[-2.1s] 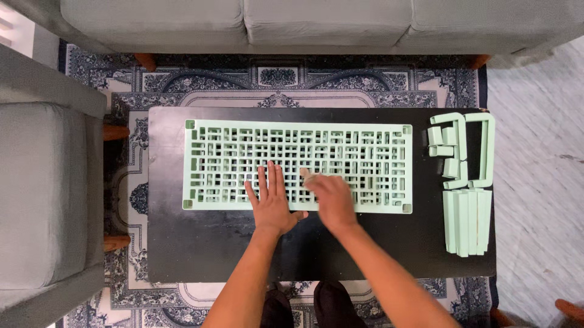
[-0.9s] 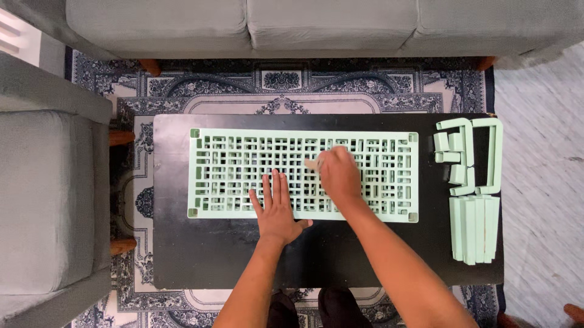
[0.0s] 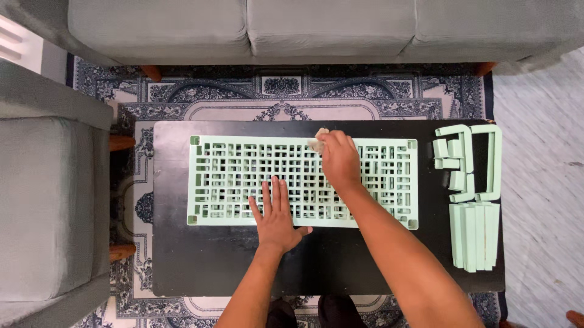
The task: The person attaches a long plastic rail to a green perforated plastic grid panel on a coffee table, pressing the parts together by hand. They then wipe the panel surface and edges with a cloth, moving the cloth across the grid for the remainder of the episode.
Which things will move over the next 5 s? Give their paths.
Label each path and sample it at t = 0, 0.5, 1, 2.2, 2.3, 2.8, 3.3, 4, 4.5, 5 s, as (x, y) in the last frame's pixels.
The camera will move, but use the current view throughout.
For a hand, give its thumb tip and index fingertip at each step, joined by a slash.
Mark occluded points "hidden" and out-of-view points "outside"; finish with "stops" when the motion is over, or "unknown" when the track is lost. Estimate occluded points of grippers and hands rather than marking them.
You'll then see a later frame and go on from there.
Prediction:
small beige cloth: (319, 140) (370, 141) (340, 147) (331, 158) (333, 171) (321, 177) (333, 180) (343, 197) (334, 188) (347, 204)
right hand: (324, 146)/(318, 141) (375, 152)/(368, 145) (341, 158)/(334, 148) (339, 164)/(338, 157) (339, 178)/(337, 170) (330, 189)/(318, 179) (338, 196)/(326, 182) (333, 206)/(332, 199) (328, 196)/(327, 190) (350, 219)/(348, 208)

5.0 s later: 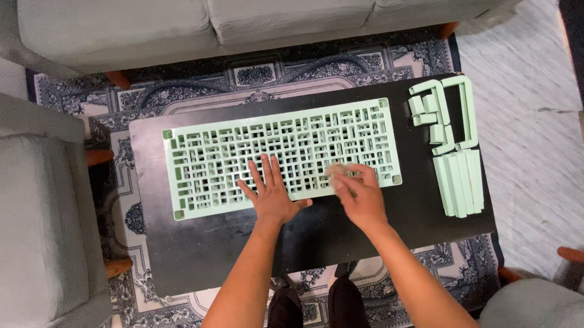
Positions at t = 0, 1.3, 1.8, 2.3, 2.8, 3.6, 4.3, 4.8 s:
small beige cloth: (337, 172) (341, 181) (354, 188) (354, 175) (349, 156) (328, 153) (333, 146) (323, 146)
left hand: (311, 205)/(269, 157) (334, 206)/(295, 159) (336, 205)/(297, 158) (336, 206)/(296, 159) (336, 206)/(296, 159) (332, 206)/(294, 158) (337, 198)/(295, 161) (338, 197)/(295, 160)
right hand: (342, 185)/(338, 175) (343, 190)/(341, 187) (352, 173)/(354, 175) (367, 169)/(367, 163) (355, 168)/(346, 163) (332, 158)/(337, 158) (334, 152)/(337, 151) (335, 145)/(327, 140)

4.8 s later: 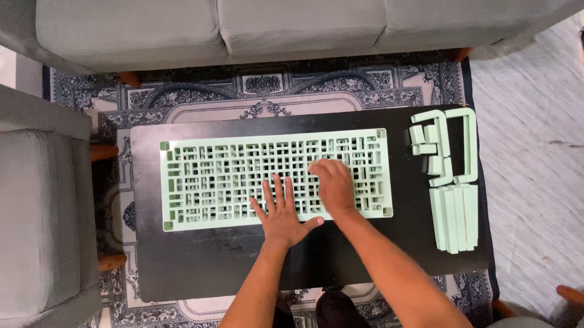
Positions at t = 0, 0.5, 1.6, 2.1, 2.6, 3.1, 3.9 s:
small beige cloth: (315, 167) (335, 157) (330, 133) (318, 147) (341, 141) (336, 138) (330, 157)
left hand: (325, 220)/(286, 178) (324, 221)/(286, 179) (333, 219)/(294, 169) stops
right hand: (327, 167)/(319, 161) (339, 159)/(339, 157) (336, 140)/(339, 135) (327, 156)/(312, 150) (337, 145)/(340, 134) (343, 145)/(336, 138) (339, 162)/(328, 160)

